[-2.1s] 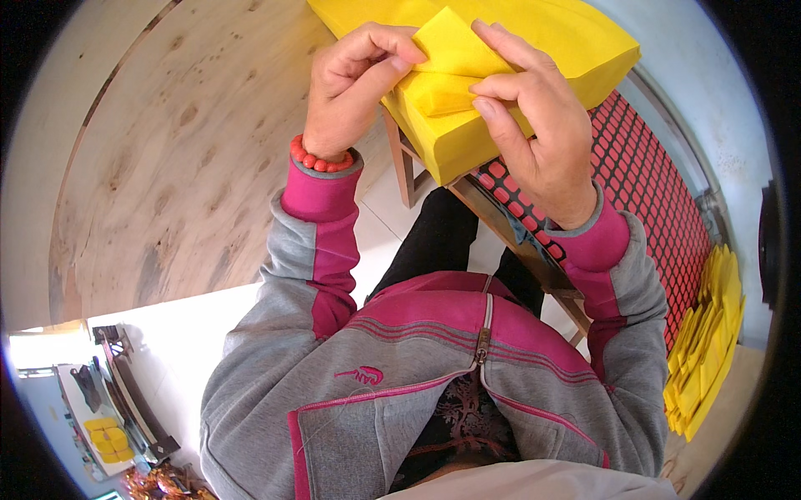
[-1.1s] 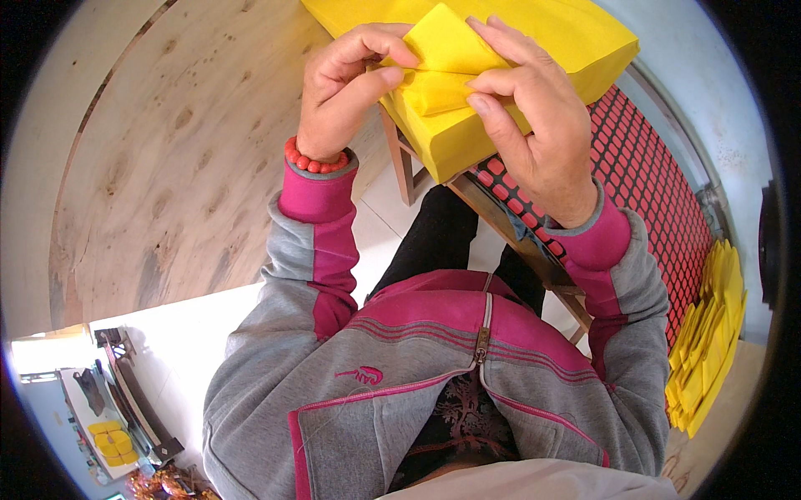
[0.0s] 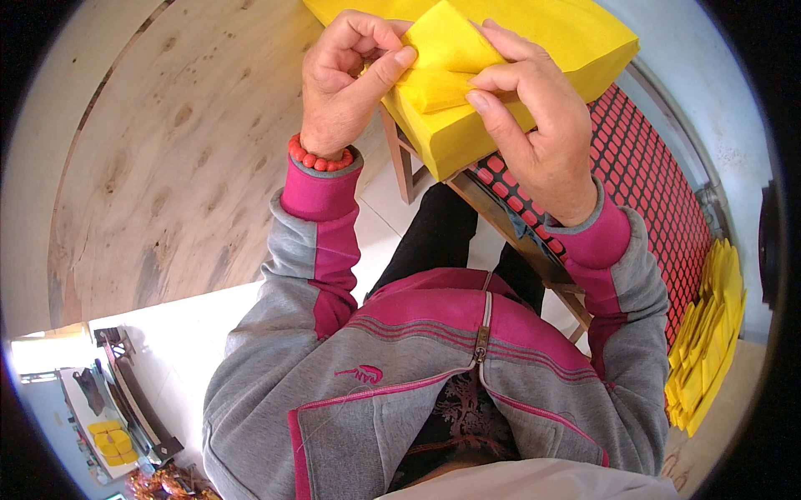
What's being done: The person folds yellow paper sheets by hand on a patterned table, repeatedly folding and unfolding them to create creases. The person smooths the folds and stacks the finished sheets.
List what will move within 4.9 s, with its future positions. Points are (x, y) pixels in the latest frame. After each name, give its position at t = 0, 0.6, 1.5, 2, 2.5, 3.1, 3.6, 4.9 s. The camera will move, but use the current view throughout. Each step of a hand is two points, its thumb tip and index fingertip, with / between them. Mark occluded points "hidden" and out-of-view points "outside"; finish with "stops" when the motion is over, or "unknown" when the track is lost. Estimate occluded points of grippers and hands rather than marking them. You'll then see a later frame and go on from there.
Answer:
thin bunch of yellow paper sheets: (456, 40) (458, 38) (457, 38) (457, 38) (457, 39) (409, 71) (409, 69) (458, 38)
left hand: (391, 51)/(394, 45) (407, 62)/(405, 53) (401, 84)/(409, 69) (401, 58)/(402, 50) (399, 79)/(425, 71) (350, 46)/(370, 35) (355, 43)/(376, 35) (395, 68)/(427, 70)
right hand: (479, 93)/(484, 79) (474, 83)/(486, 48) (482, 91)/(488, 78) (477, 97)/(489, 75) (480, 96)/(487, 81) (486, 306)/(483, 300) (517, 220)/(531, 207) (497, 108)/(487, 85)

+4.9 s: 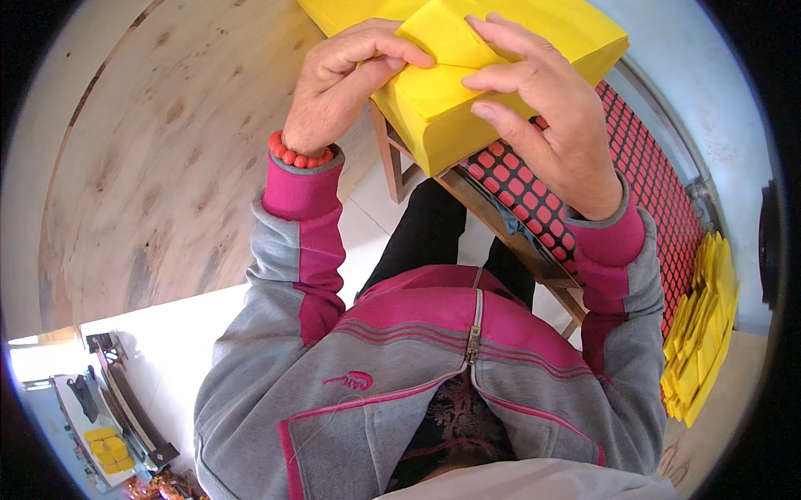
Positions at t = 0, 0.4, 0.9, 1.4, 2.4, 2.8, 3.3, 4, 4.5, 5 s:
left hand: (387, 64)/(418, 65) (379, 84)/(415, 63) (385, 54)/(392, 41) (376, 50)/(382, 39) (381, 70)/(392, 59) (380, 57)/(383, 47) (372, 51)/(379, 37) (376, 48)/(379, 38) (383, 73)/(397, 61) (377, 53)/(377, 40)
right hand: (488, 101)/(479, 79) (478, 89)/(481, 76) (476, 90)/(489, 67) (478, 87)/(482, 74) (473, 90)/(483, 74) (479, 89)/(497, 63) (471, 90)/(482, 73) (474, 89)/(493, 66) (473, 90)/(483, 74) (475, 87)/(485, 66)

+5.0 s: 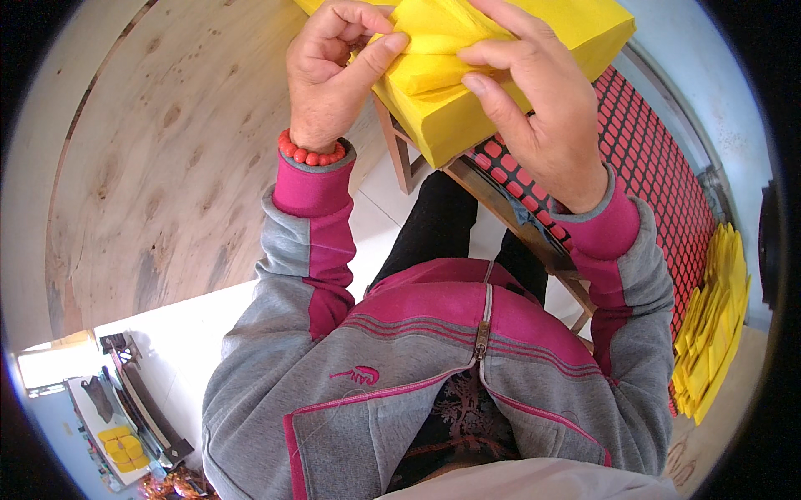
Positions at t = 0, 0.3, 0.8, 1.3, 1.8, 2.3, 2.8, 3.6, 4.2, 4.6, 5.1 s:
thin bunch of yellow paper sheets: (448, 25) (446, 26) (450, 26) (445, 28) (450, 26) (443, 28) (441, 27) (437, 30) (391, 60) (436, 56) (469, 23)
left hand: (372, 43)/(372, 31) (369, 60)/(388, 46) (371, 43)/(371, 32) (370, 65)/(395, 50) (369, 41)/(369, 29) (361, 77)/(386, 45) (371, 57)/(378, 43) (363, 51)/(383, 53) (333, 34)/(354, 21) (356, 42)/(382, 37) (386, 51)/(418, 53)
right hand: (475, 75)/(484, 51) (471, 79)/(481, 61) (475, 77)/(488, 55) (472, 79)/(482, 61) (477, 75)/(489, 57) (471, 78)/(483, 62) (474, 77)/(491, 59) (476, 79)/(487, 58) (496, 261)/(495, 249) (527, 204)/(538, 188) (513, 282)/(528, 276)

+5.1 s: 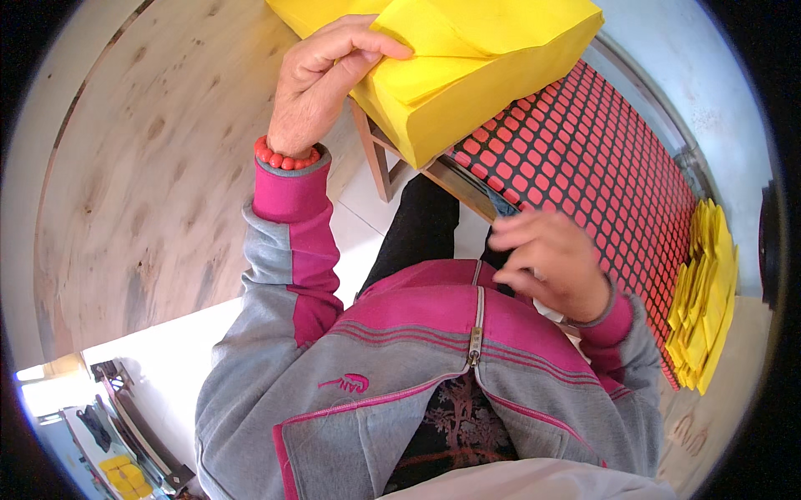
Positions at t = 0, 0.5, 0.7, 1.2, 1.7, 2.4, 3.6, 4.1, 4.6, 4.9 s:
thin bunch of yellow paper sheets: (444, 25) (426, 23) (424, 22) (425, 23) (422, 24) (422, 26) stops
left hand: (367, 55)/(397, 56) (363, 54)/(396, 55) (357, 56)/(389, 50) (377, 53)/(377, 42) (368, 60)/(370, 48) (349, 49)/(349, 37) (352, 72)/(366, 54) (348, 54)/(345, 41) (358, 80)/(377, 59) (366, 78)/(379, 61)
right hand: (502, 273)/(516, 265) (455, 89)/(450, 57) (455, 66)/(454, 54) (458, 75)/(469, 56) (449, 79)/(458, 61) (449, 75)/(458, 58) (446, 76)/(455, 58) (451, 72)/(463, 52) (449, 74)/(459, 60) (450, 75)/(458, 59)

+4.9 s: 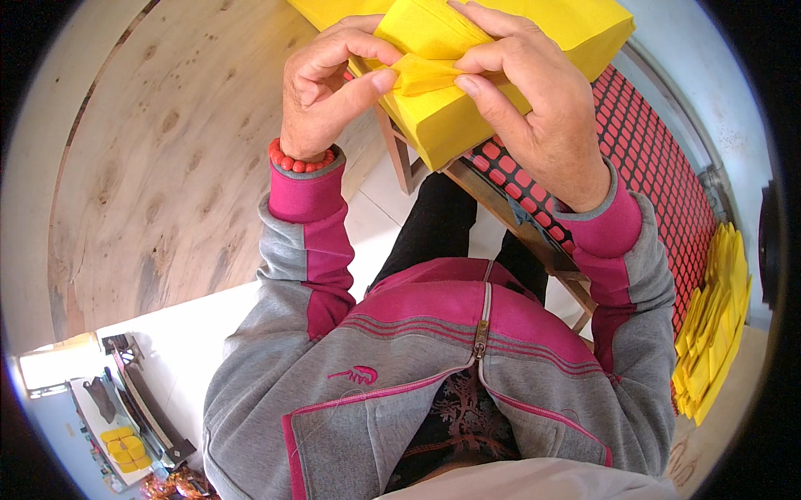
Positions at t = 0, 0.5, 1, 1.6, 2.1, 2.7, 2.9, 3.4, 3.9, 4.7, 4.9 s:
thin bunch of yellow paper sheets: (433, 27) (436, 26) (437, 27) (434, 27) (458, 20) (494, 10) (501, 15) outside outside (628, 182) (631, 186)
left hand: (380, 78)/(394, 61) (388, 69)/(392, 57) (363, 49)/(362, 37) (390, 72)/(396, 56) (399, 63)/(385, 30) (409, 63)/(434, 29) (398, 60)/(436, 30) (384, 37)/(421, 15) outside (644, 277)/(646, 271) (648, 290)/(649, 279)
right hand: (467, 80)/(475, 63) (468, 83)/(482, 62) (469, 78)/(480, 60) (467, 79)/(477, 64) (520, 42)/(543, 13) (615, 12)/outside (629, 1)/outside (676, 16)/(662, 4) (654, 44)/(592, 52) (668, 174)/(664, 171) (669, 181)/(668, 177)

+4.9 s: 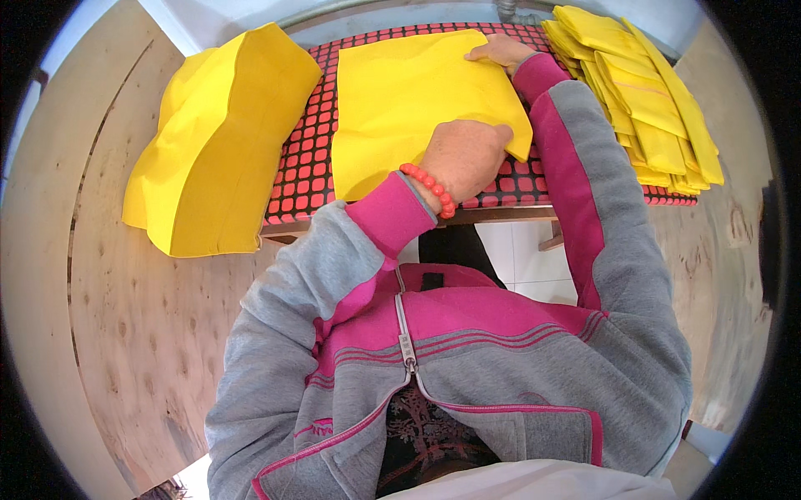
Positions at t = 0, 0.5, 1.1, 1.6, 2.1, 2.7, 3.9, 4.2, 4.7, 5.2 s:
thin bunch of yellow paper sheets: (419, 102) (440, 127) (443, 133) (445, 136) (439, 134) (439, 125) (454, 128) (457, 121) stops
left hand: (501, 156)/(497, 146) (429, 92)/(409, 65) (438, 115)/(422, 69) (442, 121)/(426, 70) (443, 119)/(452, 84) (446, 128)/(451, 83) (437, 125)/(431, 78) (436, 115)/(429, 79) (437, 114)/(426, 77) (435, 116)/(424, 74)
right hand: (462, 56)/(465, 54) (465, 61)/(466, 54) (460, 44)/(466, 38) (468, 64)/(472, 49) (478, 76)/(484, 70) (510, 152)/(529, 143) (490, 61)/(495, 57) (498, 54)/(501, 54) (499, 57)/(502, 62) (507, 61)/(509, 67)

